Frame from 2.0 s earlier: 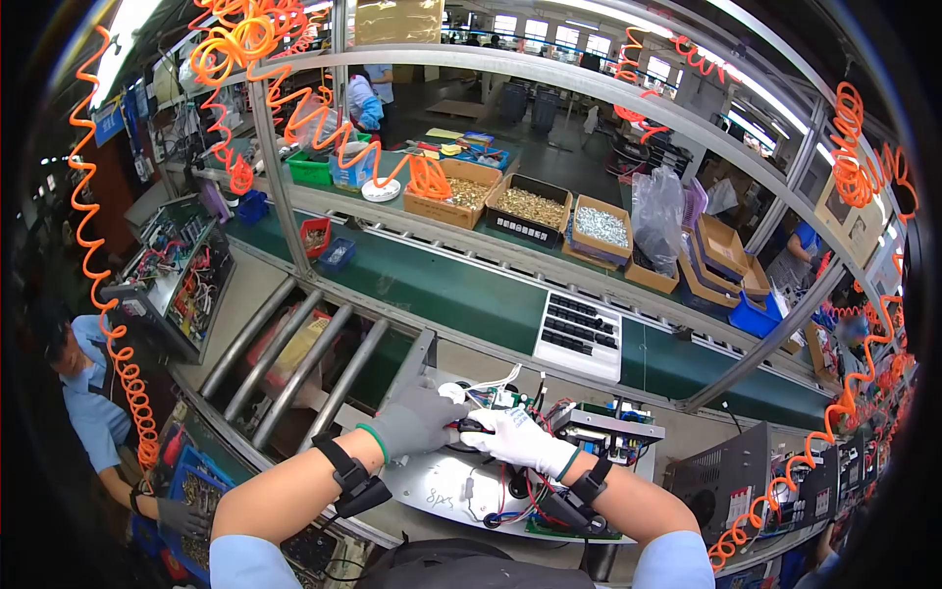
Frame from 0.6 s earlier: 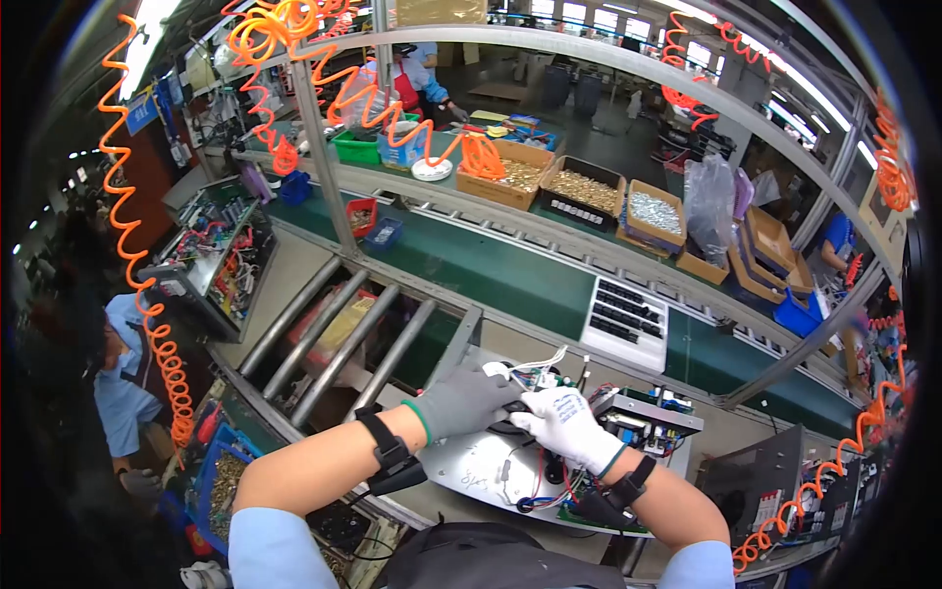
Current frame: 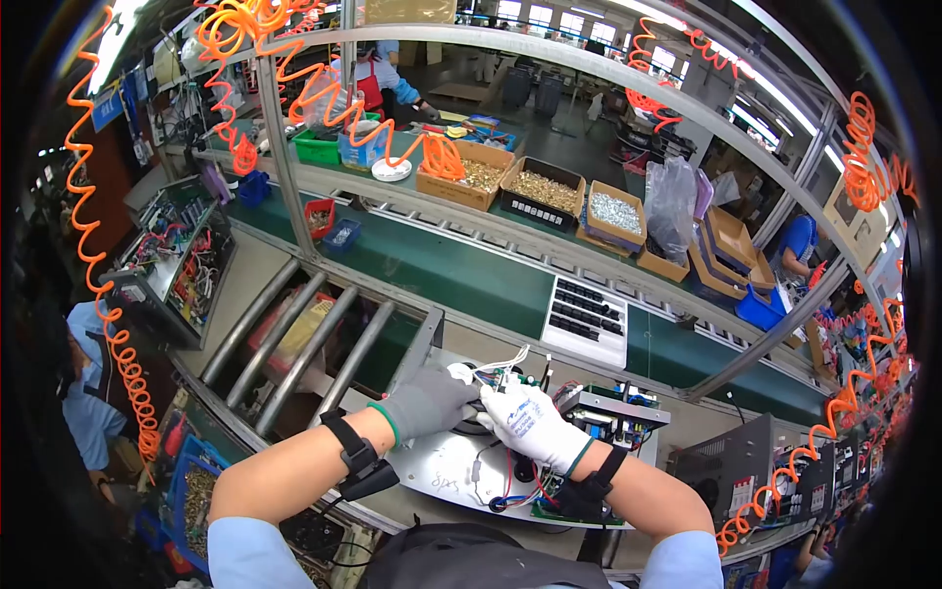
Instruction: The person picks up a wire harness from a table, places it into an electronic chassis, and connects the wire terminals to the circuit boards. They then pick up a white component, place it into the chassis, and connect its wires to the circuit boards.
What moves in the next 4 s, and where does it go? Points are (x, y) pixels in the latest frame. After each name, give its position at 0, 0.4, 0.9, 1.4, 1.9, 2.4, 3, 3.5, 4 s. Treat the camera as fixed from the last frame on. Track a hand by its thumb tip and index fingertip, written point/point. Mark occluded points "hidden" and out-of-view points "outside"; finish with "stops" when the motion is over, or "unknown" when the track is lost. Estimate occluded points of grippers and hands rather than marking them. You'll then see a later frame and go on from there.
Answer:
red and blue wire harness: (483, 402) (451, 396) (526, 425) (524, 423) (513, 422) (509, 420) (497, 416) (496, 418) (524, 421)
left hand: (467, 417)/(475, 396) (417, 406)/(430, 360) (455, 409)/(476, 377) (502, 420)/(512, 409) (498, 416)/(513, 401) (485, 428)/(496, 412) (460, 418)/(468, 413) (460, 424)/(469, 413) (535, 462)/(516, 465)
right hand: (482, 419)/(490, 396) (457, 411)/(467, 397) (549, 434)/(547, 426) (538, 436)/(523, 432) (527, 429)/(512, 440) (524, 417)/(523, 441) (518, 417)/(511, 431) (517, 411)/(505, 429) (528, 509)/(546, 469)

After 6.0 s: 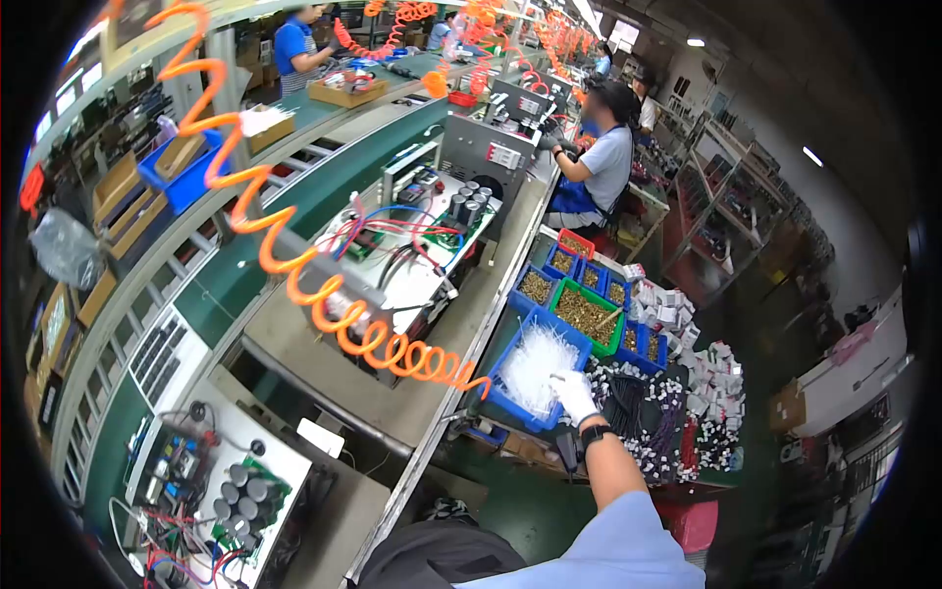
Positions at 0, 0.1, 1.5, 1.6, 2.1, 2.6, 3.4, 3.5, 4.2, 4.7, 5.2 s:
bunch of white cable ties: hidden (548, 363) (531, 353) (445, 450) outside outside outside outside hidden outside (157, 585)

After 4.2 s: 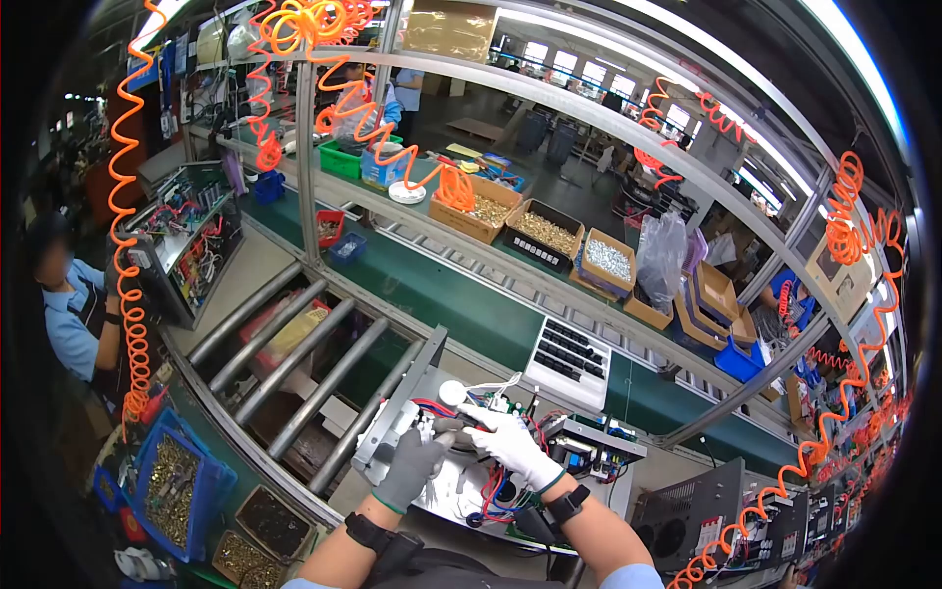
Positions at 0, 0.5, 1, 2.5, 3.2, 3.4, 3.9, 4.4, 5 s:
red and blue wire harness: (471, 428) (467, 427) (474, 433) (492, 441) (494, 437) (493, 437) (492, 439) (495, 437) (500, 436)
bunch of white cable ties: (425, 430) (436, 433) (444, 423) (459, 464) (476, 444) (475, 446) (480, 454) (486, 450) (495, 440)
left hand: (452, 438)/(457, 433) (455, 438)/(456, 440) (463, 427)/(459, 426) (469, 474)/(464, 468) (489, 451)/(490, 443) (495, 452)/(490, 443) (493, 459)/(490, 445) (498, 452)/(499, 439) (483, 447)/(501, 427)
right hand: (468, 435)/(461, 409) (465, 435)/(460, 410) (464, 439)/(459, 418) (501, 449)/(493, 443) (506, 449)/(501, 437) (517, 445)/(504, 433) (508, 446)/(501, 435) (512, 448)/(504, 442) (533, 433)/(524, 435)

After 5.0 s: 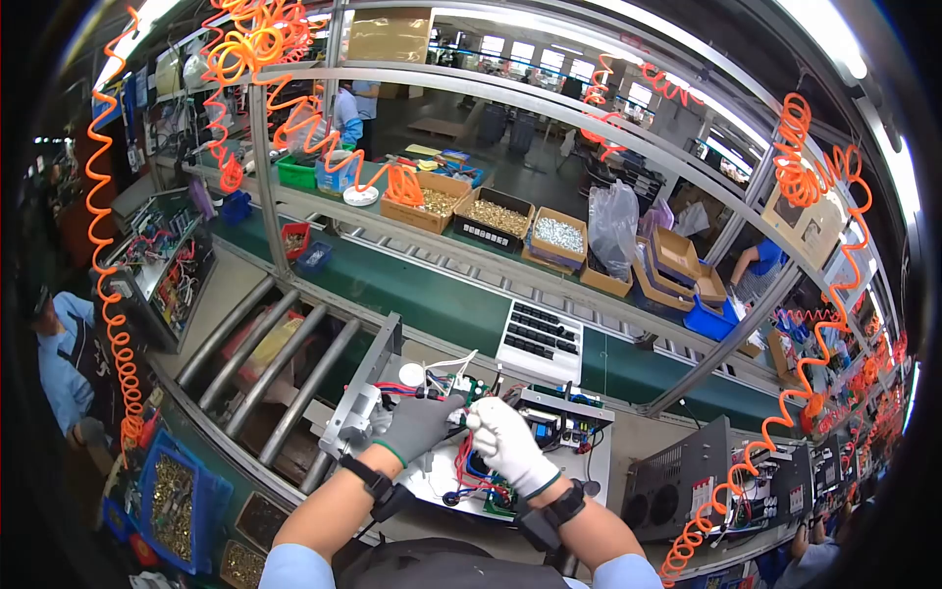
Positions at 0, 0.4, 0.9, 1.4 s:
bunch of white cable ties: (458, 417) (456, 482) (452, 504) (436, 460)
left hand: (446, 425)/(461, 403) (451, 485)/(467, 459) (456, 500)/(457, 489) (459, 464)/(465, 469)
right hand: (487, 404)/(479, 406) (466, 486)/(457, 472) (500, 492)/(497, 485) (468, 487)/(470, 472)

